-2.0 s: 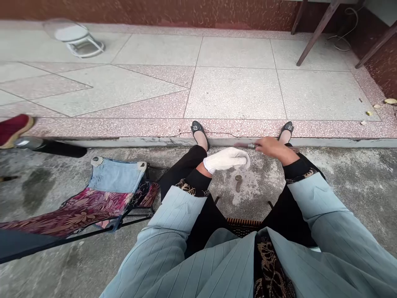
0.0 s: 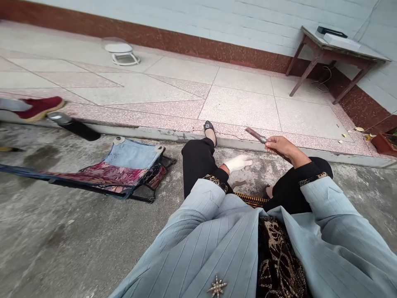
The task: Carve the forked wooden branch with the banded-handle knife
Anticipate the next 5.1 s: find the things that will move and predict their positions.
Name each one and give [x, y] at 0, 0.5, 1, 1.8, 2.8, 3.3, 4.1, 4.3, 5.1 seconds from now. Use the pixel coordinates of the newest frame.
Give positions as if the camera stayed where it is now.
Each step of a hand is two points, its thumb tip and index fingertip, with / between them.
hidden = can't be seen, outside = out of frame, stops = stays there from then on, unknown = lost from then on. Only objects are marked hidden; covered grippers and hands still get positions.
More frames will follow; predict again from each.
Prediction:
banded-handle knife: [263, 140] [249, 170] [257, 129] [255, 141] [257, 137] [256, 171] [261, 168] [260, 147] [257, 174]
forked wooden branch: [237, 179] [236, 177] [239, 178] [236, 183] [239, 176] stops
right hand: [264, 144]/[264, 147] [253, 171]/[253, 173] [256, 134]/[255, 136] [257, 144]/[257, 147] [260, 144]/[258, 144] [265, 168]/[260, 169] [268, 167]/[267, 169] [265, 154]/[262, 156] [265, 173]/[264, 175]

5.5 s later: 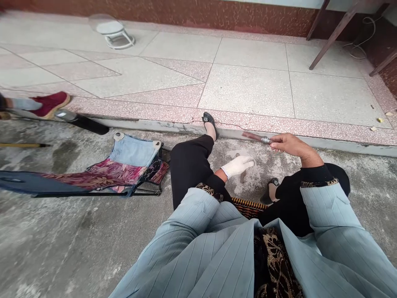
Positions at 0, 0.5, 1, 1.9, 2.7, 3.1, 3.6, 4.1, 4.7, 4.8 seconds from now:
banded-handle knife: [265, 141] [261, 162] [283, 120] [268, 141] [259, 167] [273, 126] [262, 168] [266, 134] [263, 169] [258, 175]
forked wooden branch: [241, 174] [239, 175] [244, 179] [254, 187] [248, 187] [248, 188] [248, 188] [248, 187] [250, 189] [253, 188]
left hand: [254, 162]/[251, 167] [249, 155]/[250, 158] [256, 160]/[253, 164] [251, 152]/[247, 156] [250, 154]/[247, 156] [257, 165]/[253, 165] [250, 154]/[247, 157] [258, 162]/[254, 164] [255, 162]/[251, 164] [252, 156]/[249, 160]
right hand: [269, 146]/[267, 147] [266, 162]/[267, 164] [281, 128]/[281, 130] [269, 149]/[266, 148] [267, 173]/[264, 172] [271, 131]/[271, 130] [268, 170]/[269, 172] [266, 140]/[268, 141] [271, 170]/[271, 172] [266, 178]/[267, 179]

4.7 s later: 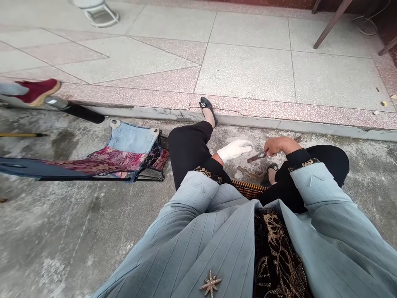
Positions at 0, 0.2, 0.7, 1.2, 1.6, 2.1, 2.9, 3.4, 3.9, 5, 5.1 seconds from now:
banded-handle knife: [262, 155] [256, 160] [258, 127] [262, 142] [262, 129] [272, 119] [278, 106] [273, 121] [264, 130] [270, 120] [285, 100]
forked wooden branch: [248, 173] [251, 173] [248, 171] [250, 170] [251, 170] [252, 169] [240, 164] [238, 164] [238, 153] [239, 157] hidden
left hand: [254, 147]/[249, 149] [250, 141]/[248, 146] [255, 149]/[252, 152] [251, 145]/[249, 148] [251, 141]/[248, 146] [251, 143]/[251, 145] [254, 147]/[251, 152] [244, 137]/[246, 139] [244, 136]/[245, 140] [253, 141]/[251, 146] [256, 144]/[252, 150]
right hand: [269, 155]/[269, 157] [264, 163]/[266, 163] [261, 129]/[264, 135] [264, 144]/[268, 146] [264, 134]/[267, 138] [274, 122]/[275, 124] [275, 109]/[278, 118] [276, 123]/[276, 126] [264, 133]/[265, 136] [273, 124]/[272, 128] [284, 107]/[282, 114]

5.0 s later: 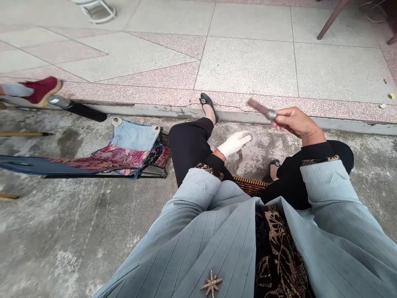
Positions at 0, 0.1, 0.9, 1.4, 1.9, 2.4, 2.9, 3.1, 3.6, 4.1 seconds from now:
banded-handle knife: [272, 115] [287, 94] [266, 140] [270, 120] [272, 115] [271, 116] [269, 129] [269, 117] [265, 153] [281, 101]
forked wooden branch: [240, 154] hidden hidden hidden hidden hidden hidden hidden hidden [256, 152]
right hand: [274, 120]/[273, 123] [285, 101]/[284, 109] [264, 138]/[266, 138] [270, 124]/[271, 126] [272, 121]/[272, 124] [273, 120]/[273, 121] [270, 136]/[268, 139] [271, 121]/[270, 125] [268, 153]/[270, 154] [283, 104]/[282, 110]

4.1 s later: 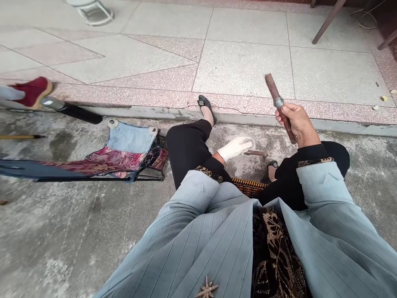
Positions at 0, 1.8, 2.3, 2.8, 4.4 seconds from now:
banded-handle knife: [279, 103] [265, 120] [263, 136] [269, 117] [257, 160]
left hand: [257, 143]/[253, 149] [259, 137]/[255, 139] [248, 142]/[248, 143] unknown
right hand: [280, 106]/[280, 112] [265, 127]/[267, 130] [262, 141]/[264, 140] [267, 122]/[267, 123] [261, 161]/[262, 160]

